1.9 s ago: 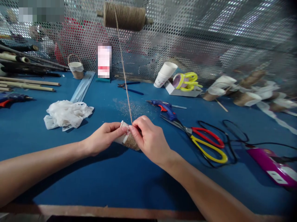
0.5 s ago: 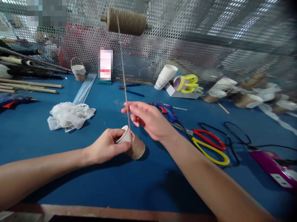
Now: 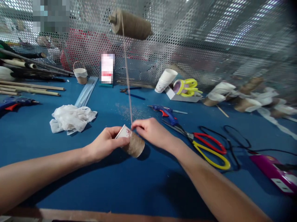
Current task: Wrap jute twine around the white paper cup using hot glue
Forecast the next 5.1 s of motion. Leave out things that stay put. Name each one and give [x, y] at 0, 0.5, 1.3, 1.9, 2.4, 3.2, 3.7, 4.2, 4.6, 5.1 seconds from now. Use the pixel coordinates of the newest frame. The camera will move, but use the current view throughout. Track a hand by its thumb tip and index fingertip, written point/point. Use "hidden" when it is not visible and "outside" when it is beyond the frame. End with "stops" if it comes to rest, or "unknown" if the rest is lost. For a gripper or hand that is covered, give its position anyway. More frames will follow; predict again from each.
white paper cup wrapped in twine: [132, 142] [136, 155] [139, 186] [141, 170] [139, 156] [136, 141] [132, 138] stops
blue hot glue gun: [166, 113] [166, 113] [166, 113] [166, 113] [166, 113] [166, 113] [166, 113] [179, 104] [177, 133] [171, 142]
jute twine strand: [129, 99] [124, 101] [124, 110] [114, 108] [120, 103] [116, 101] stops
spool of jute twine: [132, 25] [123, 29] [123, 29] [123, 29] [127, 27] [126, 34] stops
left hand: [131, 141]/[131, 139] [137, 156]/[135, 153] [139, 189]/[131, 186] [140, 172]/[135, 169] [136, 156]/[134, 154] [135, 145]/[133, 146] [132, 141]/[132, 141] [129, 142]/[130, 143] [130, 140]/[131, 140] [130, 139]/[133, 139]
right hand: [137, 129]/[132, 132] [140, 136]/[135, 138] [111, 96]/[111, 96] [115, 98]/[115, 98] [115, 121]/[115, 122] [133, 129]/[124, 130] [165, 114]/[166, 113] [171, 114]/[172, 114] [162, 141]/[163, 145] [159, 149]/[159, 148]

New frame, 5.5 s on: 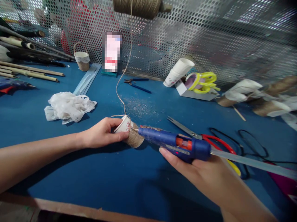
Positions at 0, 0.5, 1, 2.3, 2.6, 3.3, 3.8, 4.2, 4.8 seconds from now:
blue hot glue gun: [179, 145] [179, 145] [181, 143] [182, 143] [180, 139] [182, 139] [182, 140] [181, 136] [183, 139]
left hand: [129, 135]/[133, 135] [130, 133]/[134, 133] [129, 135]/[132, 135] [128, 137]/[130, 137] [128, 137]/[129, 137] [127, 138]/[128, 139] [127, 139]/[128, 141] [126, 141]/[125, 144] [127, 141]/[126, 144]
right hand: [163, 151]/[165, 153] [164, 153]/[168, 155] [163, 149]/[165, 151] [164, 150]/[164, 154] [165, 148]/[168, 158] [165, 148]/[181, 170] [167, 148]/[177, 167] [167, 144]/[183, 163] [167, 147]/[176, 161]

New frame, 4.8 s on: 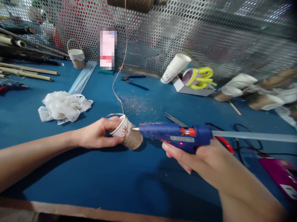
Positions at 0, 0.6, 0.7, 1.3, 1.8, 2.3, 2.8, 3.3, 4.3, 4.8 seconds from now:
white paper cup wrapped in twine: [128, 133] [128, 131] [128, 131] [128, 134] [129, 133] [128, 133] [128, 134] [127, 133] [131, 144] [132, 143]
blue hot glue gun: [180, 136] [179, 138] [177, 140] [176, 132] [180, 136] [181, 136] [173, 129] [174, 120] [174, 106] [174, 106]
jute twine strand: [113, 88] [113, 88] [113, 88] [113, 88] [113, 88] [113, 88] [113, 88] [113, 88] [111, 86] [137, 96]
left hand: [123, 140]/[123, 143] [124, 137]/[124, 140] [125, 136]/[124, 139] [123, 141]/[120, 144] [123, 138]/[124, 141] [123, 139]/[123, 142] [123, 140]/[119, 143] [122, 139]/[123, 141] [125, 154]/[121, 157] [125, 146]/[122, 149]
right hand: [164, 144]/[174, 158] [166, 148]/[173, 165] [164, 150]/[163, 158] [162, 139]/[166, 144] [166, 145]/[164, 152] [165, 143]/[177, 166] [160, 138]/[164, 142] [164, 129]/[161, 137] [123, 110]/[117, 129] [159, 110]/[152, 114]

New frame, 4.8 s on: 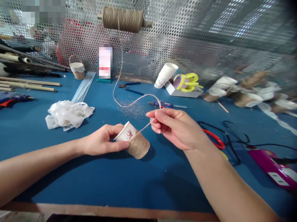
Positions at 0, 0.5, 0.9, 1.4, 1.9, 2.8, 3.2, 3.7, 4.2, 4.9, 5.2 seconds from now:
white paper cup wrapped in twine: [134, 141] [135, 144] [136, 146] [137, 146] [133, 132] [128, 128] [126, 129] [126, 129] [128, 131] [129, 136] [129, 137]
blue hot glue gun: [163, 105] [163, 105] [163, 105] [163, 105] [163, 105] [163, 105] [163, 105] [163, 105] [163, 105] [165, 107] [176, 98]
jute twine strand: [135, 102] [130, 107] [128, 109] [125, 110] [116, 93] stops
left hand: [127, 144]/[125, 147] [128, 148]/[125, 152] [128, 152]/[124, 155] [129, 152]/[124, 156] [128, 140]/[125, 143] [127, 134]/[127, 130] [124, 134]/[125, 132] [123, 134]/[124, 132] [124, 137]/[126, 134] [129, 148]/[129, 140] [127, 145]/[129, 139]
right hand: [153, 112]/[148, 115] [146, 114]/[146, 121] [140, 118]/[140, 125] [134, 123]/[138, 132] unknown

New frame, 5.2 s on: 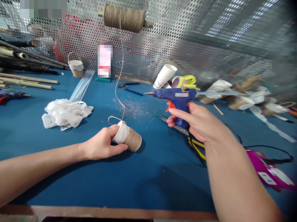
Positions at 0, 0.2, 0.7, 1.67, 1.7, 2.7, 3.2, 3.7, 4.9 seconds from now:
blue hot glue gun: [175, 100] [180, 115] [166, 131] [167, 136] [167, 136] [168, 138] [167, 141] [168, 140] [166, 132]
left hand: [127, 146]/[128, 139] [126, 144]/[127, 138] [125, 140]/[126, 134] [127, 141]/[127, 136] stops
right hand: [166, 109]/[167, 108] [162, 122]/[161, 123] [155, 137]/[164, 150] [159, 143]/[175, 163] [159, 143]/[173, 163] [158, 143]/[160, 155] [157, 149]/[163, 159] [157, 145]/[160, 156] [158, 138]/[175, 161]

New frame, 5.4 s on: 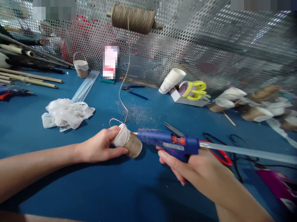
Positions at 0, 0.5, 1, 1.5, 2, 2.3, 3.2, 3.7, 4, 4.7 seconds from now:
blue hot glue gun: [172, 143] [173, 150] [175, 151] [172, 143] [169, 140] [169, 141] [172, 152] [171, 142] [169, 139] [170, 142]
right hand: [162, 151]/[182, 180] [163, 157]/[178, 186] [164, 157]/[188, 191] [162, 152]/[178, 174] [159, 149]/[169, 164] [160, 149]/[171, 165] [163, 160]/[179, 185] [162, 150]/[172, 168] [159, 148]/[160, 157] [161, 150]/[175, 171]

